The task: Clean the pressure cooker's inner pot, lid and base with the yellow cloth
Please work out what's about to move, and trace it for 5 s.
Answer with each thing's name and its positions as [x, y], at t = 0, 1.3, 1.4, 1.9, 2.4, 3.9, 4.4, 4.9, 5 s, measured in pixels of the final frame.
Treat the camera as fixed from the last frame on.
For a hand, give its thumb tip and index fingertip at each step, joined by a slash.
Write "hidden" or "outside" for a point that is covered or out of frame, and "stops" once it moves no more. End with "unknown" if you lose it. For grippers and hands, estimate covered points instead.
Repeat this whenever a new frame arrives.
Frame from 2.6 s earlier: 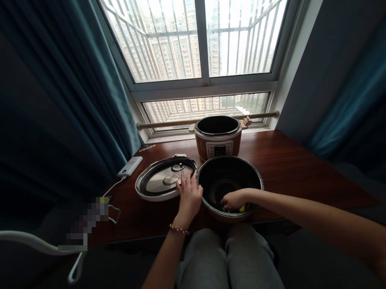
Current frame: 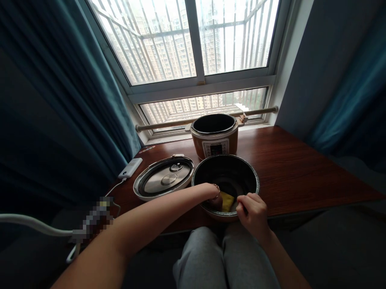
yellow cloth with dark trim: hidden [222, 205] [219, 204] [219, 203] [229, 206] [231, 207] [201, 184] [199, 198] [209, 206]
right hand: [242, 202]/[237, 205] [240, 202]/[237, 207] [240, 201]/[237, 205] [206, 199]/[205, 195] [217, 202]/[225, 212] [224, 209]/[224, 210] [196, 182]/[197, 182] [198, 184]/[193, 187] [202, 198]/[201, 203]

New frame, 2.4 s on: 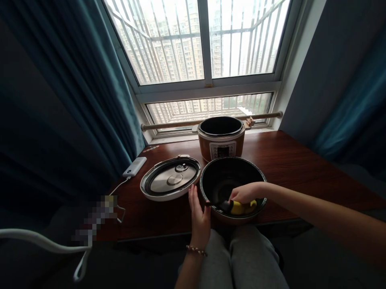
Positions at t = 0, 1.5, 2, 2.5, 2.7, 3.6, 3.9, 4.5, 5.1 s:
yellow cloth with dark trim: [239, 207] [240, 209] [209, 185] [209, 198] [220, 207] [213, 195] [210, 183] [223, 174] [263, 197]
left hand: [206, 199]/[196, 186] [205, 199]/[200, 184] [206, 199]/[200, 184] [206, 198]/[202, 185] [204, 199]/[198, 185] [203, 199]/[215, 193] [201, 181]/[212, 180] [214, 175]/[218, 177] [241, 214]/[245, 207]
right hand: [227, 203]/[235, 213] [233, 211]/[232, 212] [204, 183]/[204, 183] [208, 184]/[202, 187] [213, 198]/[211, 203] [266, 197]/[266, 187] [265, 198]/[264, 188] [265, 199]/[264, 187] [261, 208]/[258, 204]

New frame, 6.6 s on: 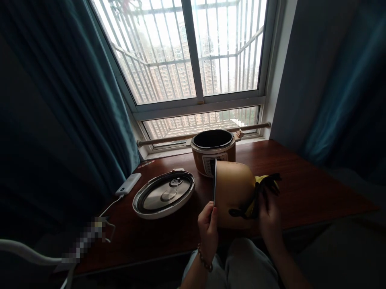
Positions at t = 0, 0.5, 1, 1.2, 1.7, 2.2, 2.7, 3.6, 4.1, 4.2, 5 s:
gold inner pot with black interior: [235, 195] [231, 194] [232, 196] [232, 197] [232, 201] stops
yellow cloth with dark trim: [259, 193] [253, 193] [222, 178] [239, 177] [253, 194] [220, 185] [253, 191] [257, 197] [226, 196] [242, 188] [235, 193]
left hand: [216, 208]/[220, 209] [212, 211]/[215, 208] [213, 214]/[216, 208] [216, 224]/[219, 218] [221, 243]/[224, 226] [217, 228]/[222, 215] [223, 246]/[227, 232] [219, 248]/[225, 236] [219, 248]/[223, 234] [219, 250]/[224, 236] [219, 245]/[225, 232]
right hand: [260, 194]/[260, 185] [251, 196]/[252, 184] [217, 192]/[216, 193] [237, 179]/[236, 178] [255, 195]/[252, 185] [218, 204]/[213, 202] [253, 195]/[249, 185] [260, 196]/[257, 186] [226, 216]/[219, 213] [241, 201]/[237, 196] [236, 211]/[229, 207]

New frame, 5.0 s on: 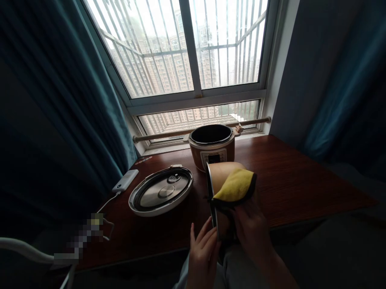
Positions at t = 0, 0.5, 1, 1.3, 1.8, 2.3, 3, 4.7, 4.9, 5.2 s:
gold inner pot with black interior: [232, 201] [232, 200] [233, 204] [233, 202] [231, 203] [231, 201] [225, 199] [230, 192] stops
yellow cloth with dark trim: [234, 191] [260, 198] [259, 196] [262, 199] [256, 191] [231, 195] [240, 191] [225, 193] [227, 194] [230, 198]
left hand: [217, 243]/[223, 230] [217, 245]/[220, 227] [214, 250]/[220, 238] [215, 248]/[218, 232] [217, 250]/[223, 240] [219, 246]/[224, 232] [235, 239]/[242, 228] unknown
right hand: [235, 210]/[228, 206] [254, 211]/[252, 203] [257, 201]/[254, 191] [255, 210]/[254, 198] [252, 200]/[249, 191] [233, 217]/[226, 208] [233, 215]/[229, 204] [227, 208]/[214, 198] [229, 215]/[217, 197] [251, 177]/[249, 168]

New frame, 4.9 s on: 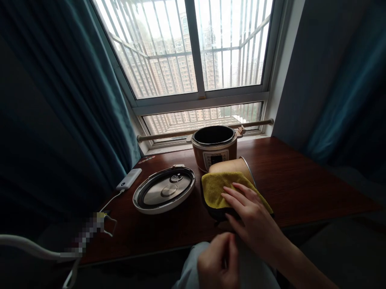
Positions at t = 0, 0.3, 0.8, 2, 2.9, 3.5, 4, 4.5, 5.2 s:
gold inner pot with black interior: [234, 190] [234, 192] [234, 193] [225, 193] [225, 193] [222, 194] [222, 191] [217, 197] [218, 193]
yellow cloth with dark trim: [229, 193] [233, 198] [224, 195] [218, 205] [216, 219] [199, 214] [208, 217] [217, 212] [204, 219]
left hand: [225, 233]/[232, 230] [246, 199]/[235, 179] [223, 195]/[221, 177] [221, 217]/[222, 198] [207, 220]/[199, 205] [211, 222]/[204, 205] [200, 217]/[197, 206] [226, 229]/[230, 210] [197, 219]/[194, 208]
right hand: [231, 214]/[220, 196] [254, 177]/[252, 169] [248, 174]/[243, 181] [242, 182]/[233, 183] [245, 195]/[239, 196] [236, 184]/[231, 185] [242, 205]/[237, 208] [234, 198]/[230, 205] [238, 207]/[231, 208]

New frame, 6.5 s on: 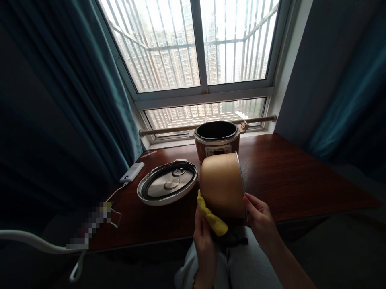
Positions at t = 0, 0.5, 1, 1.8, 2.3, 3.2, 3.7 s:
gold inner pot with black interior: [223, 187] [222, 188] [222, 187] [222, 187] [219, 188] [236, 194] hidden
yellow cloth with dark trim: [212, 217] [207, 201] [208, 213] [206, 209] [213, 209] [210, 189] [212, 200]
left hand: [203, 214]/[199, 202] [216, 215]/[216, 198] [200, 210]/[198, 199] [201, 211]/[196, 199] [223, 226]/[222, 207] [210, 196]/[216, 181] [220, 209]/[228, 195]
right hand: [243, 198]/[237, 193] [241, 184]/[235, 183] [240, 195]/[234, 193] [242, 184]/[232, 179] [235, 199]/[229, 196] [258, 211]/[250, 204] unknown

